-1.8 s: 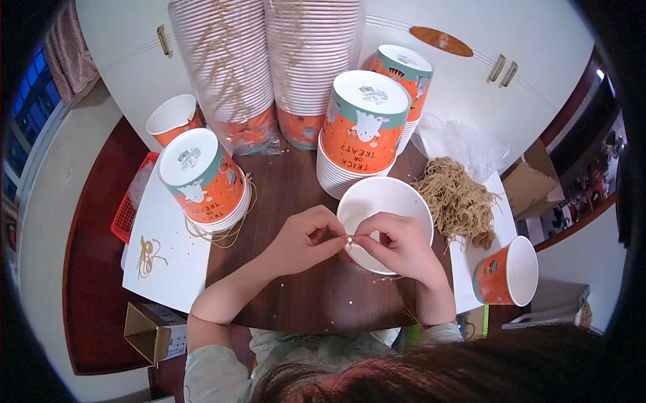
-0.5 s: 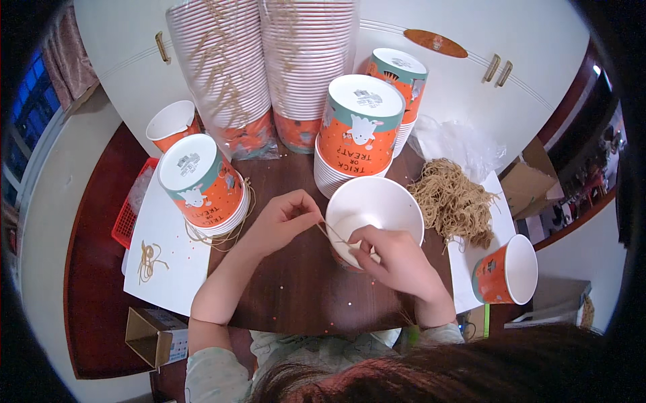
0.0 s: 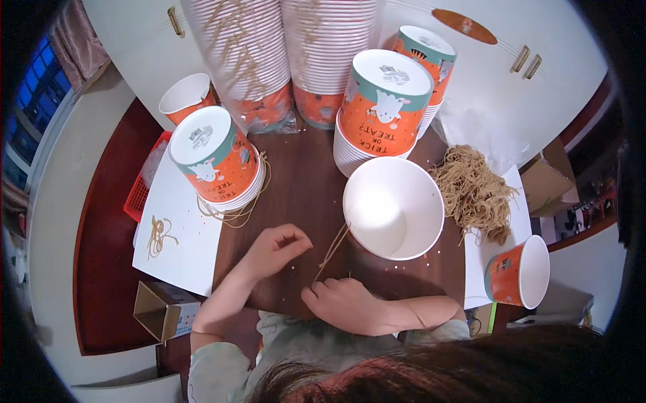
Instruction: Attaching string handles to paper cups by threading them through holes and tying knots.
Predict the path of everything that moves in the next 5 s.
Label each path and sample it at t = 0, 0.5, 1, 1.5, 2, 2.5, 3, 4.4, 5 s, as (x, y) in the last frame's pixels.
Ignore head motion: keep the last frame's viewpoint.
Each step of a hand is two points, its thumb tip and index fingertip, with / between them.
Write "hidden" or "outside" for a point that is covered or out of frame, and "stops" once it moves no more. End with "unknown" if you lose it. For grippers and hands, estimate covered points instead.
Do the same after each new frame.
orange Halloween paper cup: (393, 209) (393, 209) (396, 217) (397, 220) (401, 223) (414, 233) (425, 214) (412, 212) (412, 212)
tan twine string: (334, 248) (336, 248) (326, 272) (326, 271) (376, 286) (451, 299) (365, 214) (401, 263) (402, 262)
left hand: (306, 245)/(309, 244) (324, 269)/(324, 266) (341, 240)/(344, 241) (338, 231)/(341, 234) (397, 178)/(400, 170) (408, 182)/(407, 171) (360, 216)/(353, 208) (359, 226)/(353, 214) (359, 226)/(357, 211)
right hand: (323, 303)/(316, 295) (320, 300)/(314, 292) (314, 331)/(310, 326) (322, 340)/(315, 334) (486, 388)/(475, 389) (488, 296)/(487, 280) (380, 213)/(378, 210) (377, 213)/(378, 211) (374, 223)/(381, 226)

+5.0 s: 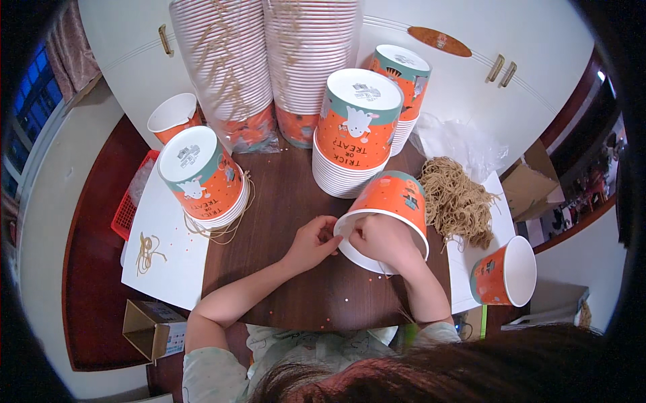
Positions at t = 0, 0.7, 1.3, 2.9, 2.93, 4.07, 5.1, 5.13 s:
orange Halloween paper cup: (386, 218) (386, 217) (387, 217) (396, 224) (395, 224) (366, 218) (359, 216) (359, 216)
tan twine string: (384, 270) (376, 271) (369, 270) (358, 263) (360, 264) (352, 235) stops
left hand: (340, 237)/(337, 224) (339, 239)/(338, 224) (338, 238)/(338, 224) (338, 239)/(340, 240) (338, 239)/(340, 241) (347, 241)/(350, 232) (336, 235)/(338, 232) (335, 232)/(336, 231)
right hand: (354, 233)/(361, 236) (342, 244)/(347, 227) (333, 241)/(344, 241) (356, 246)/(357, 239) (358, 246)/(360, 238) (378, 234)/(370, 243) (367, 235)/(370, 231) (366, 239)/(368, 235)

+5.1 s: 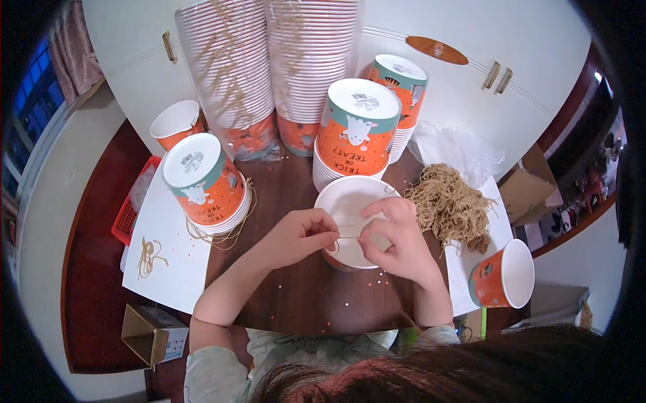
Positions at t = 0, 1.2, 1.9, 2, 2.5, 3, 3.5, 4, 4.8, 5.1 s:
tan twine string: (347, 238) (355, 216) (354, 220) (354, 222) (334, 246) (333, 244) (338, 240) stops
left hand: (335, 237)/(335, 235) (334, 248)/(326, 242) (331, 242)/(327, 236) (331, 243)/(328, 237) (327, 246)/(319, 240) (321, 246)/(318, 242) (332, 242)/(336, 233) (336, 246)/(336, 239) (335, 241)/(337, 228) (335, 239)/(337, 227)
right hand: (364, 242)/(366, 238) (342, 250)/(350, 244) (338, 254)/(339, 247) (337, 251)/(339, 243) (342, 245)/(344, 242) (344, 244)/(348, 241) (345, 243)/(348, 240) (347, 243)/(349, 238) (348, 254)/(350, 238) (342, 248)/(347, 236)

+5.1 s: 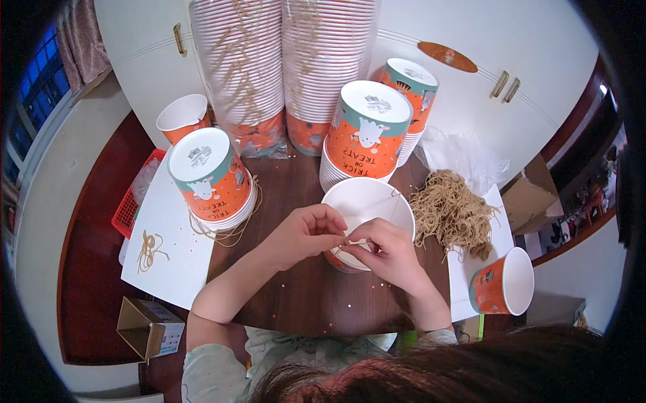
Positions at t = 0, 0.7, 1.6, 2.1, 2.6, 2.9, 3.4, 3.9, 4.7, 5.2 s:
orange Halloween paper cup: (367, 222) (367, 222) (367, 222) (367, 222) (367, 222) (367, 222) (367, 222) (367, 222) (367, 222) (358, 247)
tan twine string: (348, 242) (346, 242) (339, 233) (349, 238) (349, 248) (345, 243) (321, 255) (314, 264) (313, 272) (307, 288)
left hand: (341, 241)/(343, 229) (338, 245)/(335, 239) (322, 215)/(317, 211) (323, 235)/(328, 217) (341, 252)/(343, 243) (332, 243)/(334, 238) (306, 248)/(305, 243) (304, 264)/(312, 262) (313, 255)/(317, 254) (314, 237)/(304, 247)
right hand: (347, 250)/(352, 239) (355, 242)/(355, 238) (354, 248)/(354, 245) (362, 243)/(363, 240) (355, 250)/(354, 247) (355, 246)/(356, 242) (353, 277)/(354, 269) (318, 305)/(312, 294) (323, 322)/(315, 305) (323, 328)/(310, 320)

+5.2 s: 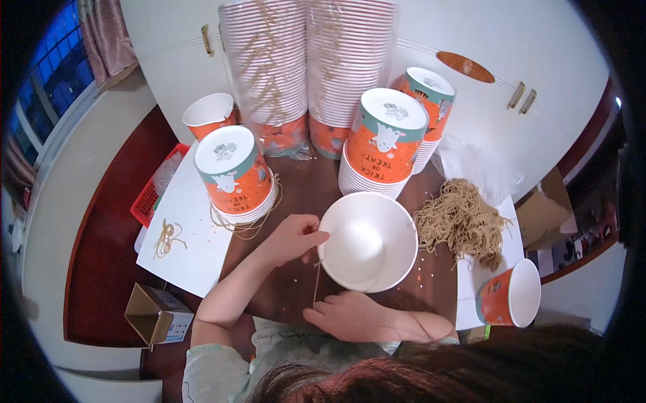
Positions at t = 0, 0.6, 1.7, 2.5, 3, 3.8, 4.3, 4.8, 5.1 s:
orange Halloween paper cup: (367, 243) (195, 111) (230, 168) (231, 162) stops
tan twine string: (317, 282) (252, 172) (248, 228) (251, 230) (245, 221) stops
orange Halloween paper cup: (386, 136) (386, 136) (386, 136) (386, 136) (386, 136) (394, 136) (392, 90) (328, 244) (332, 240)
orange Halloween paper cup: hidden hidden hidden hidden hidden hidden (419, 161) (331, 242) (334, 238)
tan twine string: hidden hidden hidden hidden hidden hidden hidden (409, 220) (408, 239)
left hand: (328, 234)/(317, 243) (185, 161)/(180, 159) (224, 228)/(222, 224) (221, 224)/(221, 212) (225, 222)/(225, 211) (394, 138)/(388, 124) (356, 101)/(346, 85) (277, 228)/(295, 230) (281, 234)/(298, 237)
right hand: (328, 323)/(317, 314) (236, 226)/(230, 217) (274, 228)/(266, 212) (284, 212)/(277, 192) (286, 223)/(278, 203) (328, 282)/(324, 277) (336, 274)/(332, 267) (408, 230)/(408, 224) (416, 210)/(417, 210)

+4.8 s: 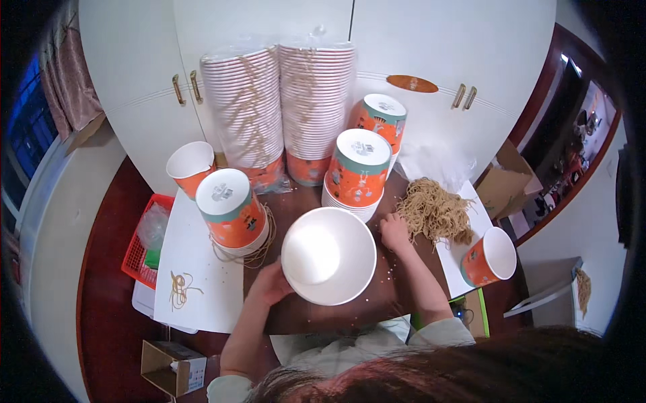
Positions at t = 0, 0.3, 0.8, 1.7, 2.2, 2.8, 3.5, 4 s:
orange Halloween paper cup: (325, 258) (328, 254) (328, 255) (324, 260) (318, 260) (278, 249) (308, 251) (363, 277)
orange Halloween paper cup: (329, 256) (330, 252) (341, 255) (367, 262) (362, 269) (428, 136) (373, 128) (373, 128)
tan twine string: (385, 222) (389, 237) (470, 192) hidden hidden hidden hidden hidden
left hand: (280, 256)/(294, 254) (283, 260)/(297, 259) (291, 266)/(304, 257) (302, 278)/(299, 274) (289, 275)/(287, 271) (240, 276)/(240, 257) (284, 275)/(294, 260) (316, 282)/(330, 280)
right hand: (385, 230)/(384, 225) (390, 212)/(390, 212) (481, 180)/(481, 183) (378, 247)/(383, 244) (376, 250)/(378, 250) (445, 163)/(446, 164) (416, 168)/(421, 164) (363, 237)/(364, 230)

